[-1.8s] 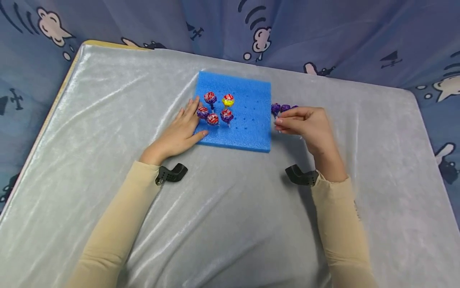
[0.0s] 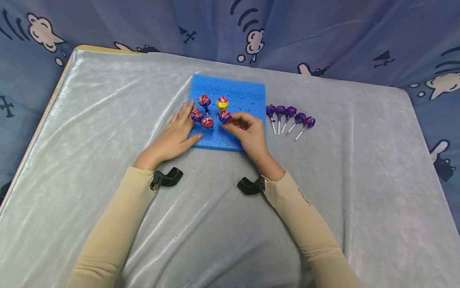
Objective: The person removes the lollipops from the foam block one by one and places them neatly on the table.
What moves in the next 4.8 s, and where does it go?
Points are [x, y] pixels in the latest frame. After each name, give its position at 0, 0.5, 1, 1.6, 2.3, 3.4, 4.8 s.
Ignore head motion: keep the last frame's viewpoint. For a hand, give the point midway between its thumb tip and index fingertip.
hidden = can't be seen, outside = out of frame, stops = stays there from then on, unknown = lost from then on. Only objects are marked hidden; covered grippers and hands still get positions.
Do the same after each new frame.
purple lollipop: [224, 118] [242, 118] [265, 121] [276, 136] [271, 142] stops
yellow lollipop: [223, 104] [223, 104] [223, 104] [223, 104] [223, 104] [222, 105] [253, 102]
right hand: [233, 123] [249, 126] [272, 130] [286, 143] [287, 144] [234, 106] [260, 103]

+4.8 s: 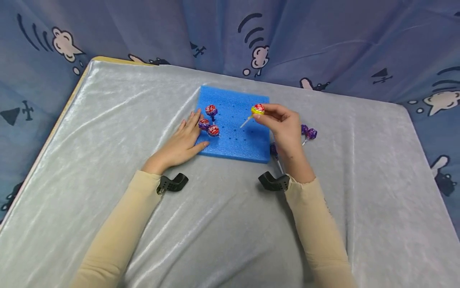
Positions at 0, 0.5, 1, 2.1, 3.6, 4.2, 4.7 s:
yellow lollipop: [257, 111] [305, 124] [289, 146] [285, 151] stops
right hand: [264, 113] [309, 122] [295, 145] [295, 151] [273, 134] [227, 132] [222, 131]

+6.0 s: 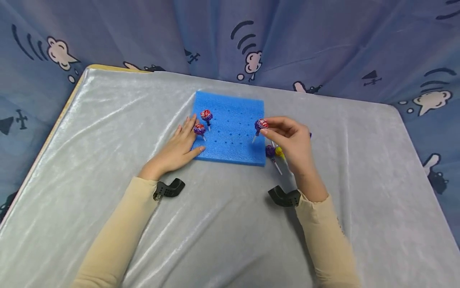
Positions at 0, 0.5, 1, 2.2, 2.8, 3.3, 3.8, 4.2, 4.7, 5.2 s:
purple lollipop: [261, 126] [287, 128] [296, 141] [291, 151] stops
right hand: [269, 127] [294, 131] [304, 139] [301, 150] [306, 147] [285, 132] [255, 122] [232, 116] [218, 114] [216, 114]

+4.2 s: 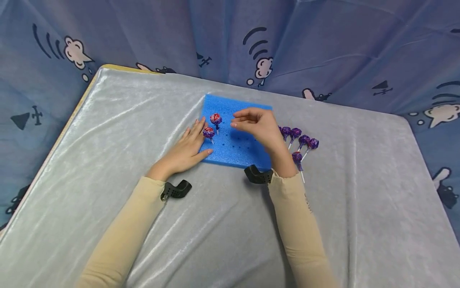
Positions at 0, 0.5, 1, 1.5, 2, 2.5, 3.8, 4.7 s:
purple lollipop: [216, 120] [216, 119] [217, 119] [225, 116] [247, 123] [260, 132] [318, 137] [322, 153]
right hand: [241, 120] [227, 117] [225, 118] [233, 115] [255, 122] [268, 133] [326, 134] [333, 151]

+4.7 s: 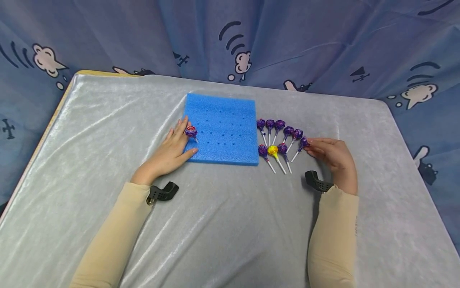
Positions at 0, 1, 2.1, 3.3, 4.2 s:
purple lollipop: [190, 132] [190, 132] [191, 131] [267, 131] hidden
right hand: [315, 141] [320, 130] [193, 130] [266, 129] unknown

